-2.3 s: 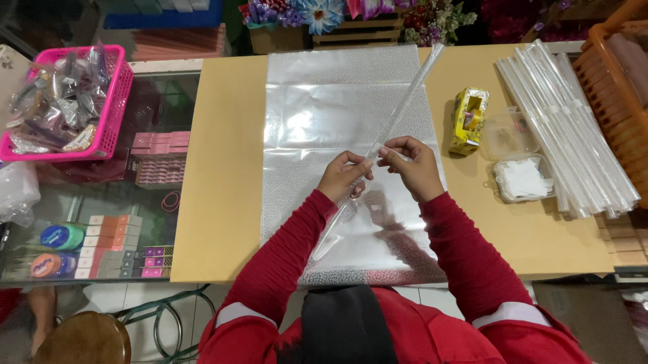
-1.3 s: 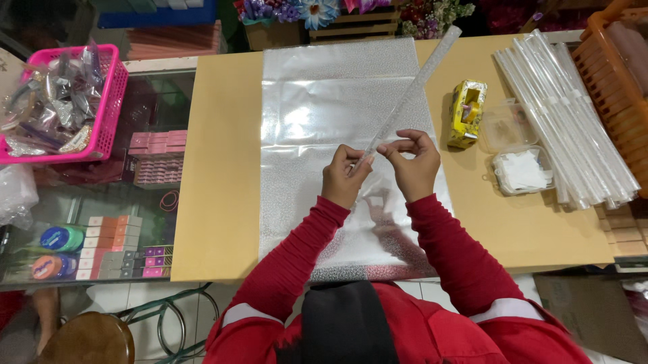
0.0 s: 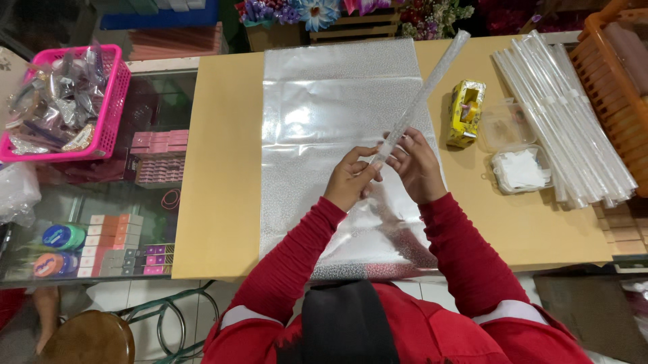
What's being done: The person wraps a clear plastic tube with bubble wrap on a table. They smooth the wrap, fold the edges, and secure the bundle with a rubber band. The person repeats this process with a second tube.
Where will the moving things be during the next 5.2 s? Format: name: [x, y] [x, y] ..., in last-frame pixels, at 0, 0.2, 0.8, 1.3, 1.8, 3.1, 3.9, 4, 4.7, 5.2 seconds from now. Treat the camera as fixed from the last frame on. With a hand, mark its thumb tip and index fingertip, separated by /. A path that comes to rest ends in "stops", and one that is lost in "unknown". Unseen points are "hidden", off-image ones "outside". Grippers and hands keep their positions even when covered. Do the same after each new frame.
rolled clear plastic tube: [385, 152] [377, 143] [378, 144] [377, 149] [378, 152] [382, 148] [358, 142] [359, 143] [361, 148] [364, 147]
left hand: [378, 166]/[379, 154] [370, 160]/[373, 140] [370, 159]/[370, 143] [371, 165]/[373, 150] [376, 159]/[373, 160] [378, 156]/[375, 152] [359, 145]/[358, 146] [360, 146]/[359, 148] [360, 152]/[359, 153] [364, 153]/[362, 155]
right hand: [409, 140]/[398, 125] [393, 142]/[395, 148] [379, 144]/[382, 146] [378, 150]/[385, 151] [381, 151]/[389, 137] [472, 126]/[470, 131] [470, 133]/[471, 136] [471, 135]/[473, 137] [463, 129]/[462, 142] [464, 137]/[467, 143]

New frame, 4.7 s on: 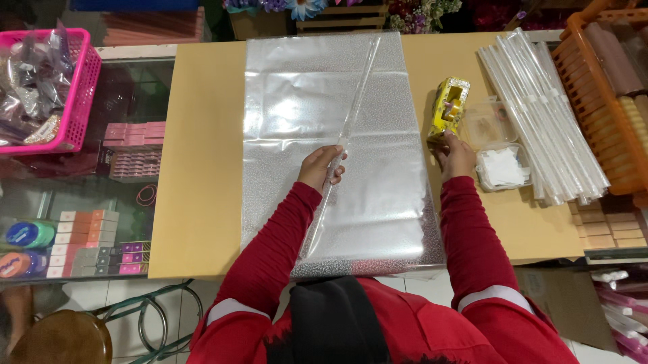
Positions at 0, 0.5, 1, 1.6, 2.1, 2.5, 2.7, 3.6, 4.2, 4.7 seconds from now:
rolled clear plastic tube: [342, 145] [346, 144] [353, 144] [349, 147] [353, 149] [353, 148] [354, 148] [367, 146] [379, 133] [419, 81]
left hand: [341, 149]/[340, 150] [345, 150]/[343, 151] [351, 150]/[347, 147] [347, 154]/[344, 150] [354, 154]/[350, 152] [346, 148]/[347, 149] [347, 148]/[348, 144] [351, 175]/[353, 169] [351, 178]/[361, 181] [359, 201]/[359, 186]
right hand: [445, 126]/[444, 139] [446, 134]/[449, 140] [399, 139]/[398, 140] [360, 150]/[372, 127] [359, 150]/[375, 128] [363, 155]/[368, 131] [365, 156]/[366, 134] [371, 131]/[376, 133] [382, 119]/[371, 125] [433, 131]/[428, 125]

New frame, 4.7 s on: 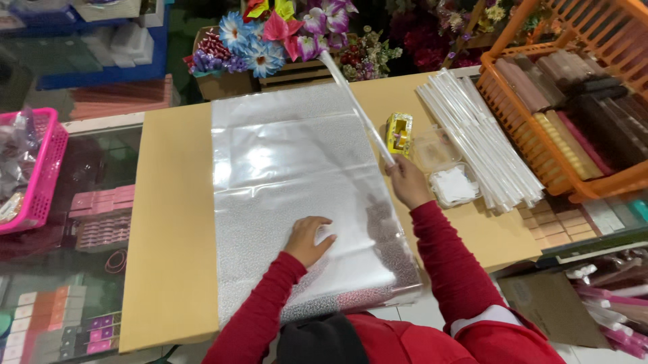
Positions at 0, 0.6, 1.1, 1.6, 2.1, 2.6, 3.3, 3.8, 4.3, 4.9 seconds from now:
rolled clear plastic tube: [369, 123] [490, 131] [502, 132] hidden hidden hidden hidden hidden hidden hidden
clear plastic wrapping sheet: [312, 241] [312, 241] [312, 241] [312, 241] [326, 266] [318, 254] [318, 244] [314, 228] [308, 211] [308, 214]
left hand: [333, 238]/[331, 224] [315, 242]/[308, 223] [314, 242]/[307, 223] [316, 283]/[309, 229] [314, 264]/[309, 238] [214, 247]/[226, 209] [231, 199]/[238, 204] [219, 214]/[225, 212] [235, 252]/[216, 222] [217, 247]/[203, 230]
right hand: [389, 164]/[384, 159] [501, 148]/[492, 140] [495, 154]/[497, 136] [377, 273]/[367, 233] [368, 240]/[370, 234] [369, 200]/[369, 202] [400, 210]/[389, 184] [391, 188]/[388, 193] [386, 195]/[388, 200] [391, 203]/[391, 196]

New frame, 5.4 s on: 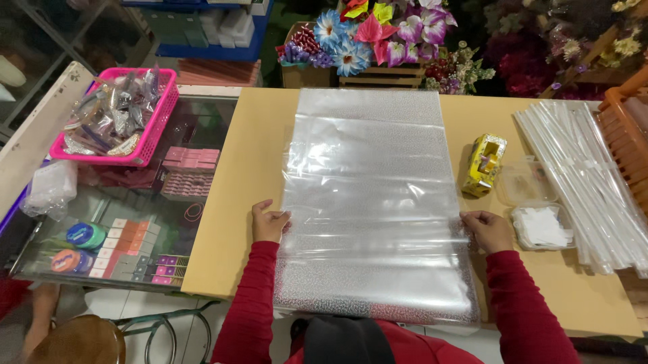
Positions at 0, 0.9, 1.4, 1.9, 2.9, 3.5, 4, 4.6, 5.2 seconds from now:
clear plastic wrapping sheet: [373, 214] [374, 211] [370, 188] [365, 182] stops
left hand: [288, 215]/[270, 203] [331, 229]/[324, 201] [349, 237]/[352, 229] [357, 249]/[342, 238] [324, 225]/[313, 194] [356, 249]/[357, 225] [354, 244]/[351, 213] [353, 244]/[348, 220] [349, 239]/[343, 236]
right hand: [462, 215]/[464, 217] [451, 221]/[463, 196] [393, 237]/[390, 214] [380, 201]/[377, 202] [429, 206]/[451, 197] [396, 224]/[397, 213] [387, 225]/[390, 213] [386, 225]/[390, 212] [398, 239]/[397, 231]

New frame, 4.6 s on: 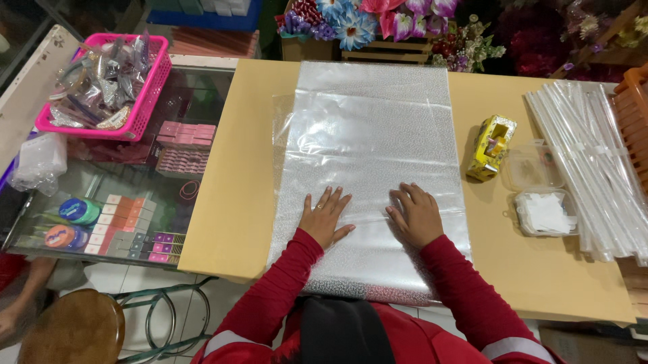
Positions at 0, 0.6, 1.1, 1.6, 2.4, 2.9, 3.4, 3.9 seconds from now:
left hand: [353, 226]/[349, 202] [349, 221]/[343, 218] [338, 227]/[334, 216] [335, 224]/[333, 215] [333, 231]/[336, 226] [334, 235]/[332, 232] [331, 222]/[327, 218] [329, 222]/[332, 217]
right hand: [388, 208]/[392, 194] [399, 222]/[399, 213] [397, 232]/[401, 221] [396, 232]/[399, 218] [405, 228]/[402, 220] [406, 232]/[408, 229] [411, 218]/[413, 218] [410, 221]/[412, 217]

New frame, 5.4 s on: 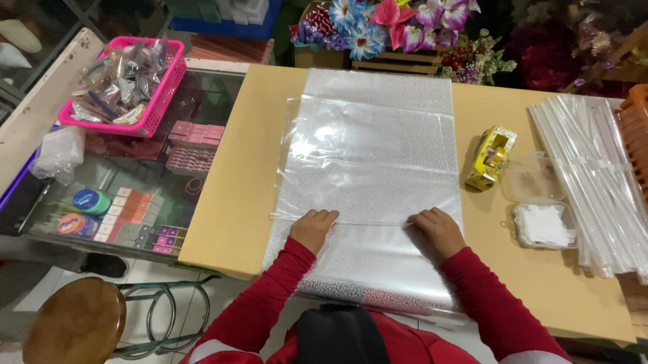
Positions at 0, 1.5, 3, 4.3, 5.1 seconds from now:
left hand: [327, 220]/[333, 222] [314, 220]/[307, 221] [324, 213]/[319, 212] [325, 197]/[319, 201] [324, 199]/[319, 199]
right hand: [414, 222]/[408, 219] [414, 228]/[415, 224] [413, 221]/[420, 219] [422, 210]/[425, 209] [425, 213]/[427, 211]

